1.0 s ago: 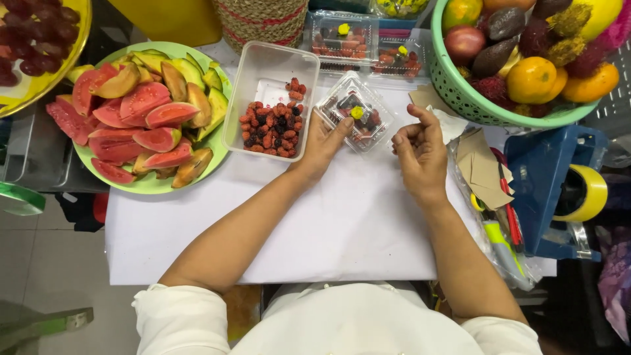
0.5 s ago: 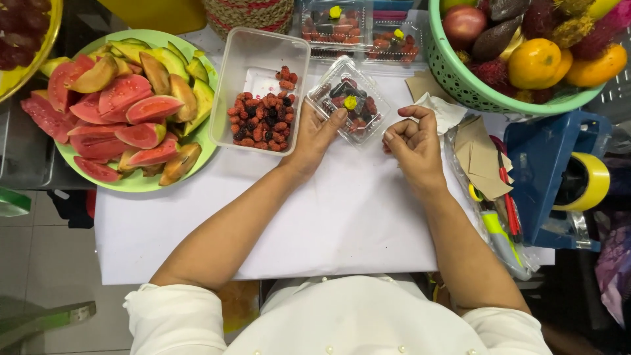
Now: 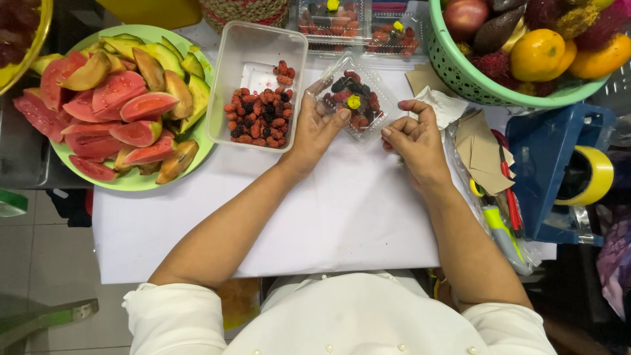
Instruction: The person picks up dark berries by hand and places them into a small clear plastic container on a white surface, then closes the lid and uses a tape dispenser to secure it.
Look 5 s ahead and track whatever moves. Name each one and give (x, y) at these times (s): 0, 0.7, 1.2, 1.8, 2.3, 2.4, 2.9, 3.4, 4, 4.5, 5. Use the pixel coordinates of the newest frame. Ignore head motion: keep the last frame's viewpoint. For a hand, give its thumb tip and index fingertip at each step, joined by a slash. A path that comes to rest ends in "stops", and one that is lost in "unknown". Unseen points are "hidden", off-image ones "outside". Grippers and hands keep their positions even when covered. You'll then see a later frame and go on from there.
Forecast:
small clear clamshell container of berries with yellow flower: (352, 101) (356, 104) (355, 103) (347, 98) (344, 97) (347, 98) (354, 102) (345, 97) (352, 101) (347, 99) (360, 117)
left hand: (346, 112)/(326, 80) (355, 116)/(337, 77) (351, 114)/(334, 81) (343, 108)/(332, 82) (348, 109)/(327, 77) (347, 109)/(332, 80) (350, 114)/(338, 84) (346, 109)/(330, 81) (350, 111)/(335, 81) (350, 108)/(336, 76) (351, 116)/(348, 93)
right hand: (384, 131)/(402, 107) (382, 134)/(384, 134) (381, 135)/(386, 133) (391, 122)/(392, 119) (385, 125)/(381, 133) (385, 127)/(381, 133) (384, 127)/(383, 132) (390, 122)/(380, 122) (387, 126)/(387, 129) (382, 128)/(376, 138) (391, 126)/(383, 117)

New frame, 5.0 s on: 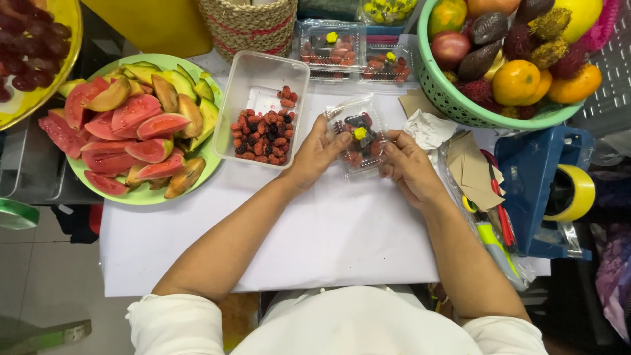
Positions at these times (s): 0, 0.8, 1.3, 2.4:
small clear clamshell container of berries with yellow flower: (358, 136) (387, 110) (389, 77) (390, 53)
right hand: (387, 144)/(379, 136) (405, 129)/(399, 118) (416, 85)/(403, 93) (405, 83)/(411, 83)

